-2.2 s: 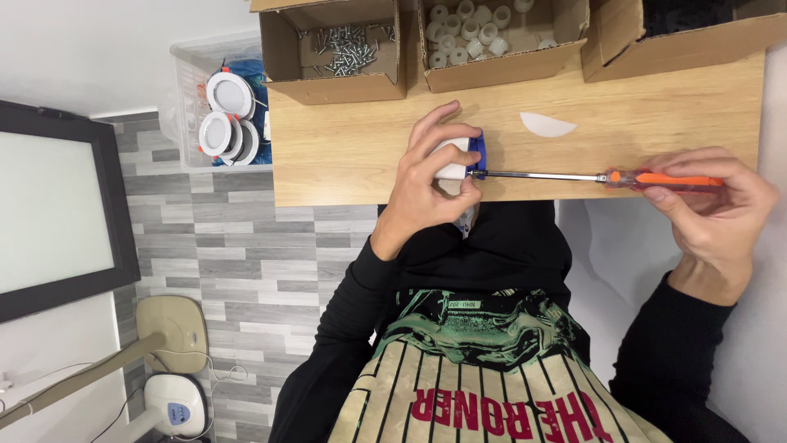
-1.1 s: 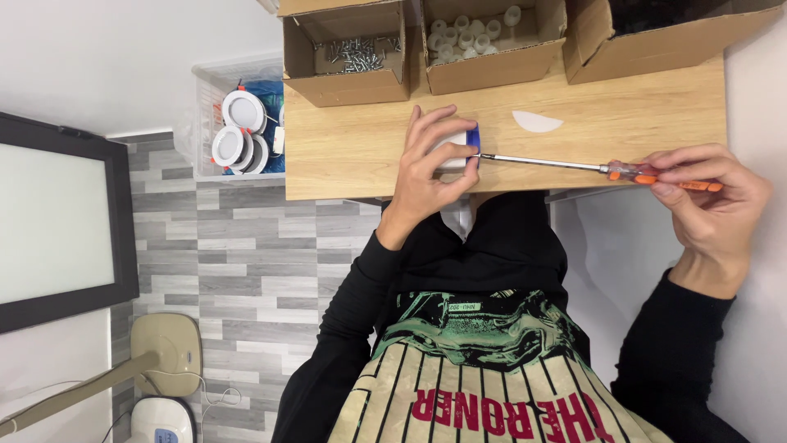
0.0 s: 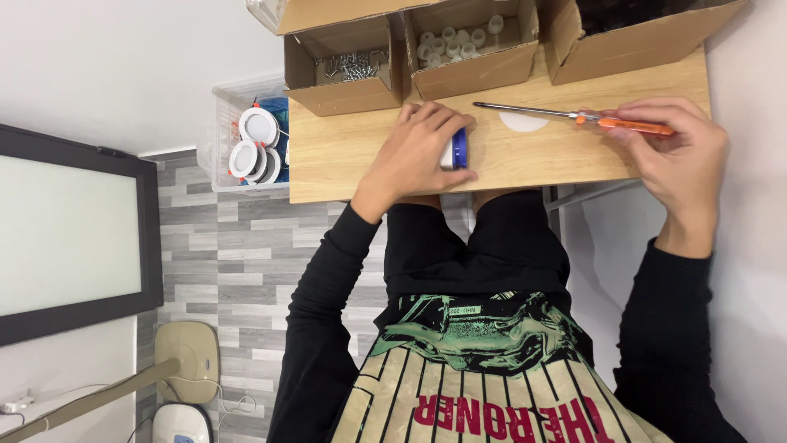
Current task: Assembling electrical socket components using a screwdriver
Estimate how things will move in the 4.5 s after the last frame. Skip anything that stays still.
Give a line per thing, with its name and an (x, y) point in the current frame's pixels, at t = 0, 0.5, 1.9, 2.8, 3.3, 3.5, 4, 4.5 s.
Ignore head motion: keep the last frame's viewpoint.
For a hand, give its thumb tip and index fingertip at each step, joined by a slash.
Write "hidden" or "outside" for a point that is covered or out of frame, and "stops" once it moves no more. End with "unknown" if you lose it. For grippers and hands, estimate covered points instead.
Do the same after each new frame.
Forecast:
orange-handled screwdriver: (575, 116) (560, 120) (553, 120) (553, 120) (553, 120) (540, 120) (565, 130) outside
blue and black socket with flip lid: (460, 149) (455, 147) (429, 137) (438, 24) outside outside outside outside
left hand: (479, 181)/(469, 124) (477, 180)/(468, 119) (443, 152)/(447, 108) (447, 80)/outside outside outside outside outside
right hand: (610, 123)/(623, 114) (591, 130)/(600, 118) (444, 179)/(454, 123) (579, 47)/(572, 43) outside (531, 117)/(534, 103) (551, 125)/(523, 116) outside

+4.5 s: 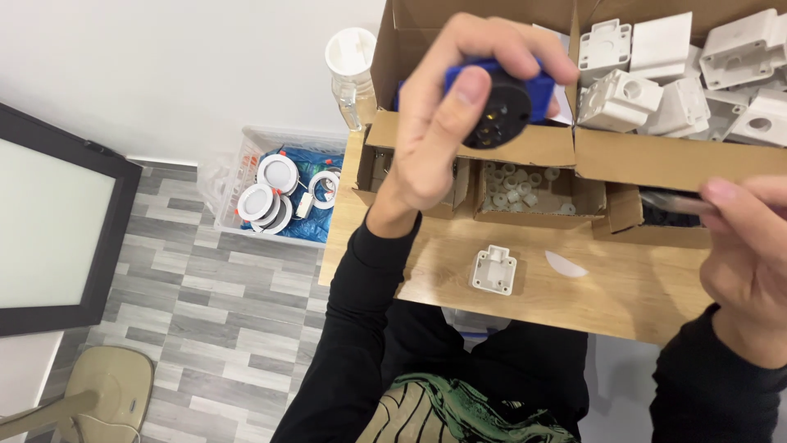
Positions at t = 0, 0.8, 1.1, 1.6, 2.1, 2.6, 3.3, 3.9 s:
orange-handled screwdriver: (701, 207) (665, 133) (650, 136) (644, 155) (643, 142) (642, 142) (638, 166) (632, 160)
blue and black socket with flip lid: (498, 98) (535, 79) (526, 94) (510, 94) (529, 92) (534, 88) (518, 90) (528, 88)
left hand: (477, 79)/(525, 73) (534, 37)/(566, 61) (533, 50)/(563, 78) (511, 57)/(534, 75) (528, 37)/(560, 74) (538, 39)/(563, 70) (507, 44)/(539, 70) (522, 30)/(550, 68)
right hand: (721, 202)/(714, 183) (683, 111)/(621, 123) (654, 111)/(602, 128) (658, 124)/(591, 134) (655, 131)/(595, 127) (650, 113)/(592, 126) (655, 139)/(599, 145) (631, 122)/(580, 140)

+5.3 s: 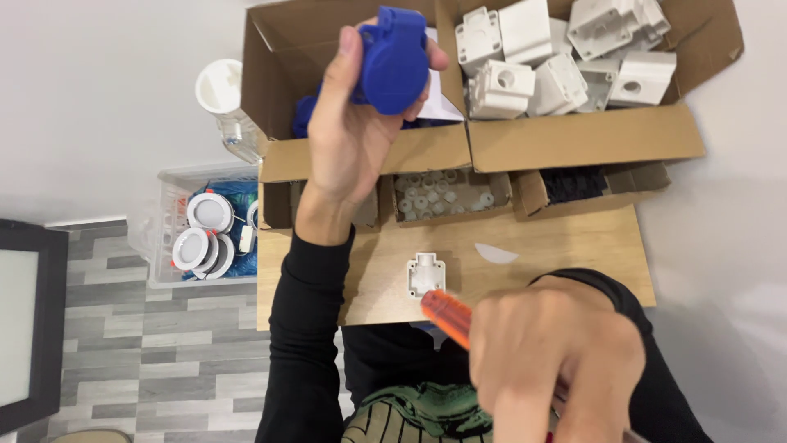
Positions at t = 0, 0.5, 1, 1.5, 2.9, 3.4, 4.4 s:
orange-handled screwdriver: (541, 375) (501, 368) (527, 350) (642, 160) (582, 146) (550, 187) (587, 171)
blue and black socket with flip lid: (391, 64) (396, 66) (392, 69) (411, 84) (444, 148) (451, 150) (459, 136)
left hand: (349, 35)/(412, 32) (351, 39)/(411, 40) (347, 41)/(413, 40) (377, 66)/(436, 21) (412, 106)/(482, 94) (423, 146)/(469, 71) (486, 162)/(461, 88)
right hand: outside/(576, 438) (612, 424)/(573, 396) (614, 388)/(564, 416) (512, 170)/(547, 164) (525, 186)/(499, 112) (441, 193)/(472, 131) (489, 138)/(497, 95)

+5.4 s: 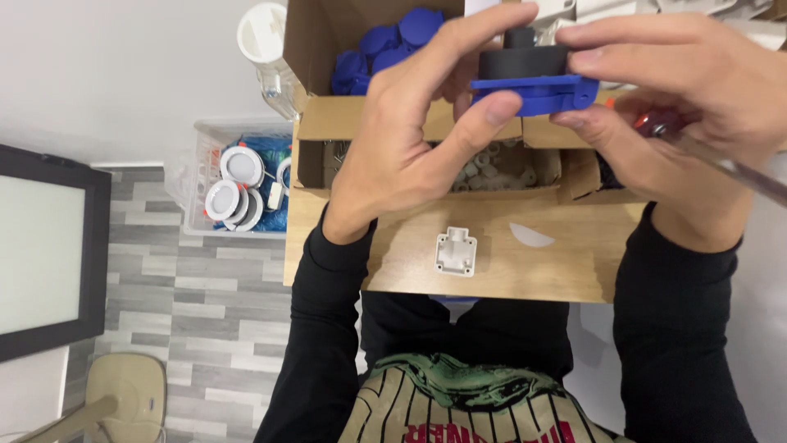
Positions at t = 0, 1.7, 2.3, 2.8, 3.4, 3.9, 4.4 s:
orange-handled screwdriver: (682, 140) (668, 130) (702, 118) (735, 108) (680, 128) (497, 246) (471, 249)
blue and black socket with flip lid: (531, 79) (338, 49) outside outside outside (312, 8) (348, 20)
left hand: (510, 96)/(525, 17) (307, 16)/(327, 15) (320, 0)/outside outside outside outside (379, 38)/(334, 44)
right hand: (563, 89)/(587, 55) (555, 93)/(575, 49) (583, 73)/(607, 38) (615, 76)/(625, 43) (575, 82)/(591, 66) (471, 262)/(473, 249) (459, 259)/(441, 242)

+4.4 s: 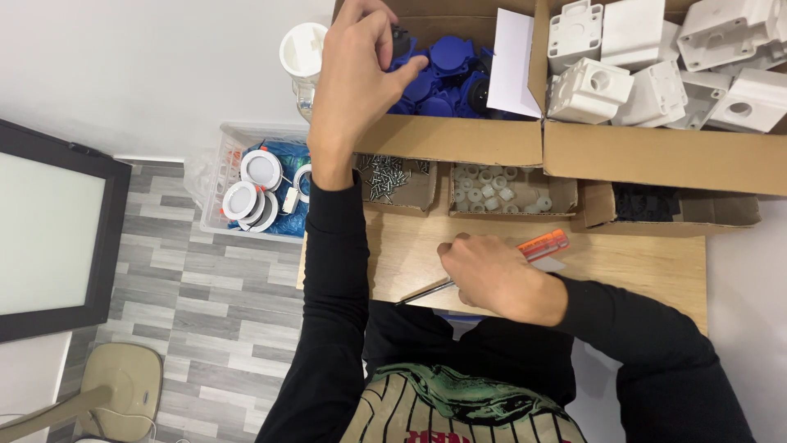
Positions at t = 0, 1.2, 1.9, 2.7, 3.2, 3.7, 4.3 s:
orange-handled screwdriver: (486, 268) (660, 234) (668, 219) (676, 221) (667, 232) stops
left hand: (418, 63)/(378, 66) (562, 182)/(588, 86) (558, 179)/(539, 112) (517, 137)/(540, 142) (530, 138)/(528, 158) (535, 148)/(529, 152) (537, 154)/(533, 150)
right hand: (473, 277)/(456, 259) (544, 224)/(626, 113) (583, 170)/(635, 110) (597, 187)/(639, 131) (602, 185)/(627, 148) stops

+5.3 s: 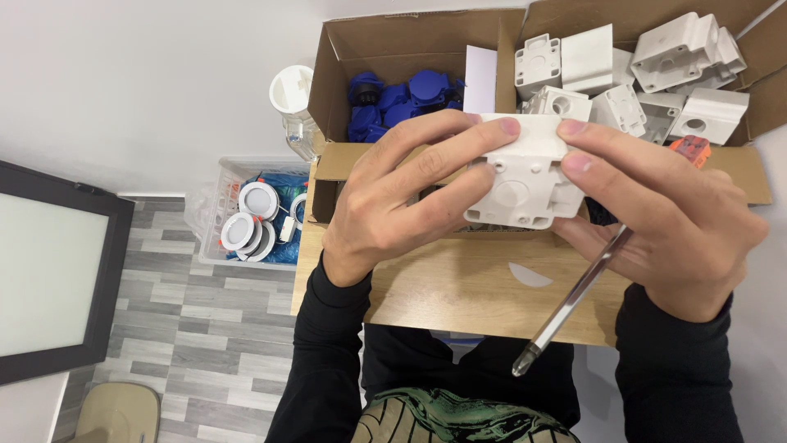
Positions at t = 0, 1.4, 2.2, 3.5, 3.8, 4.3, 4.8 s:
orange-handled screwdriver: (619, 240) (566, 331) (592, 365) (535, 342) stops
white socket housing: (521, 174) (452, 266) (471, 301) (479, 305) stops
translucent half-round plastic piece: (529, 276) (520, 276) (549, 335) (509, 317) stops
left hand: (478, 169)/(479, 176) (461, 291)/(431, 244) (487, 320)/(459, 282) (488, 322)/(473, 286) stops
right hand: (554, 199)/(575, 162) (535, 330)/(534, 278) (564, 334)/(563, 332) (503, 312)/(499, 306) (504, 313)/(501, 308) stops

